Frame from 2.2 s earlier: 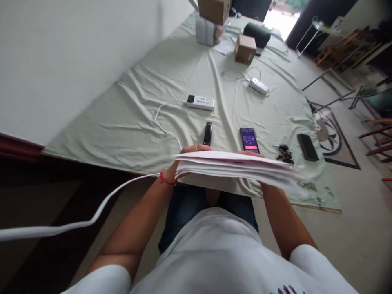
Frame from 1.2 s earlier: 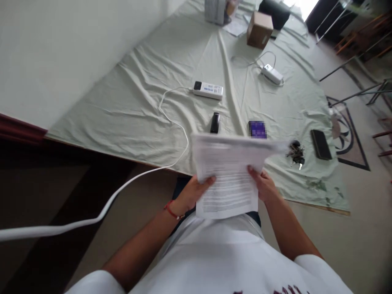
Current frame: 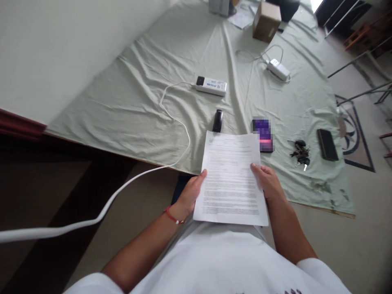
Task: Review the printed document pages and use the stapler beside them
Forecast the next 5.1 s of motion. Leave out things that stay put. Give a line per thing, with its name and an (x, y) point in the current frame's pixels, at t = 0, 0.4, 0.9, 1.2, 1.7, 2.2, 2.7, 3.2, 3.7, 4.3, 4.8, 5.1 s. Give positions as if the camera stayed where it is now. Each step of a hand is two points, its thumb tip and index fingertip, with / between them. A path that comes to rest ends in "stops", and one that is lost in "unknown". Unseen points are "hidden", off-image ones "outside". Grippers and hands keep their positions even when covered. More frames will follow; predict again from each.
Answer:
stack of printed pages: (231, 177) (227, 173) (227, 172) (224, 171) (221, 171) (218, 172) (212, 177) (205, 176) (223, 157) (228, 146) (223, 145) (223, 146)
left hand: (210, 171)/(218, 177) (207, 171)/(213, 180) (206, 169)/(212, 180) (204, 167)/(214, 178) (201, 167)/(213, 178) (202, 170)/(213, 178) (193, 184)/(199, 187) (190, 193)/(193, 190) (205, 169)/(204, 168) (202, 154)/(202, 151) (201, 151)/(201, 151) (198, 152)/(199, 153)
right hand: (249, 164)/(247, 169) (255, 153)/(254, 152) (210, 109)/(212, 102) (205, 110)/(208, 106) (207, 116)/(205, 112) (206, 115)/(204, 112) (236, 103)/(235, 104) (250, 130)/(239, 143) (253, 136)/(245, 134) (257, 132)/(251, 133) (247, 137)/(245, 139) (245, 138)/(243, 141)

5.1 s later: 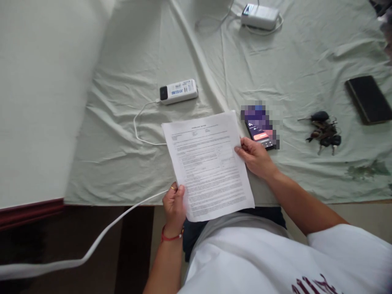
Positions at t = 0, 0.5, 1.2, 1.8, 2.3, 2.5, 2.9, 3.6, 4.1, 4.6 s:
stack of printed pages: (209, 167) (211, 164) (217, 162) (217, 162) (223, 153) (223, 153) (222, 155) (214, 170) (216, 171) (218, 171)
left hand: (184, 185)/(188, 181) (188, 185)/(185, 181) (182, 183)/(183, 179) (178, 183)/(181, 178) (178, 183)/(181, 178) (178, 183)/(181, 178) (180, 183)/(180, 178) (183, 183)/(178, 178) stops
right hand: (234, 148)/(234, 150) (233, 148)/(236, 146) (244, 140)/(244, 144) (243, 141)/(242, 140) (257, 132)/(258, 125) (257, 131)/(258, 124) (254, 132)/(255, 125) (236, 148)/(236, 142) (237, 148)/(235, 145) (236, 148)/(239, 150)

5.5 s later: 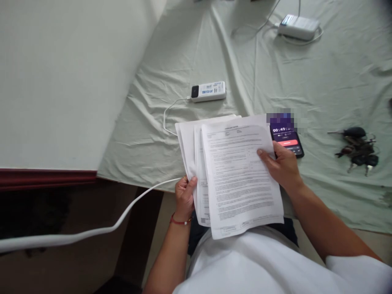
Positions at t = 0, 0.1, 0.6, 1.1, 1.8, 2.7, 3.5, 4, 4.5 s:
stack of printed pages: (236, 174) (236, 174) (237, 175) (238, 177) (239, 173) (243, 164) (241, 167) (244, 192) (236, 175)
right hand: (259, 150)/(260, 152) (259, 150)/(260, 152) (260, 150)/(259, 150) (259, 151)/(257, 149) (262, 149)/(259, 143) (271, 144)/(269, 140) (268, 147)/(268, 140) (297, 178)/(281, 173) (266, 162)/(262, 158)

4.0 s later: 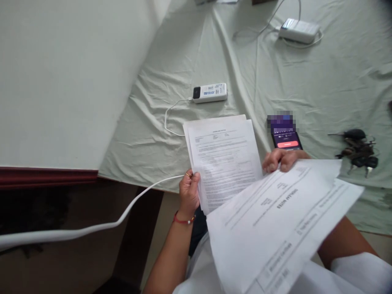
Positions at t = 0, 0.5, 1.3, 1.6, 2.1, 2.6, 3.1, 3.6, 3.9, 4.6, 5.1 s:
stack of printed pages: (245, 192) (237, 175) (237, 176) (236, 177) (233, 176) (237, 177) (239, 173) (239, 172) (240, 167) (239, 166) (238, 169)
right hand: (297, 178)/(282, 174) (267, 163)/(263, 159) (259, 153)/(262, 150) (256, 159)/(256, 152) (266, 179)/(258, 174) (259, 161)/(258, 155) (264, 148)/(262, 142) (270, 144)/(271, 143) (272, 142)/(275, 141) (276, 141)/(275, 142) (271, 144)/(270, 145)

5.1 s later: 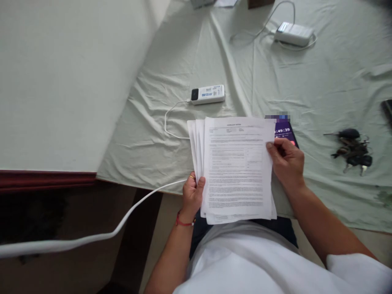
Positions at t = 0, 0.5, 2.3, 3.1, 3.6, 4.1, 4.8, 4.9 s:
stack of printed pages: (236, 169) (236, 170) (247, 199) (244, 199) (243, 202) (243, 204) (244, 195) (242, 190)
left hand: (203, 177)/(205, 173) (208, 180)/(208, 176) (221, 194)/(225, 186) (226, 185)/(229, 172) (226, 183)/(230, 172) (217, 172)/(223, 170) (216, 167)/(215, 170) (216, 167)/(216, 173)
right hand: (268, 144)/(268, 145) (260, 149)/(265, 138) (272, 175)/(268, 175) (255, 148)/(247, 128) (231, 161)/(224, 155) (227, 158)/(222, 156) (228, 145)/(228, 150) (230, 143)/(230, 147)

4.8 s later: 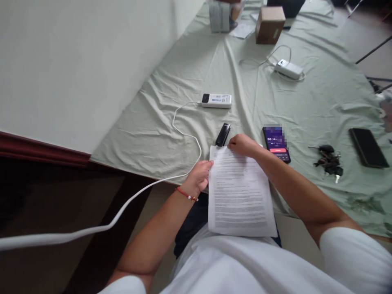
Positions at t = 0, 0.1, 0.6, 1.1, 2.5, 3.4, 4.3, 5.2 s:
stack of printed pages: (240, 190) (239, 186) (237, 186) (236, 189) (225, 157) (220, 154) (219, 152) (224, 148)
left hand: (218, 162)/(218, 164) (219, 162)/(218, 167) (219, 164)/(220, 169) (220, 165)/(219, 171) (211, 166)/(213, 164) (203, 163)/(203, 158) (205, 164)/(204, 161) (205, 165)/(207, 161)
right hand: (230, 145)/(230, 150) (232, 143)/(231, 148) (216, 121)/(224, 115) (212, 131)/(212, 122) (269, 140)/(256, 137) (248, 153)/(242, 154) (248, 154)/(244, 157) (251, 151)/(246, 156)

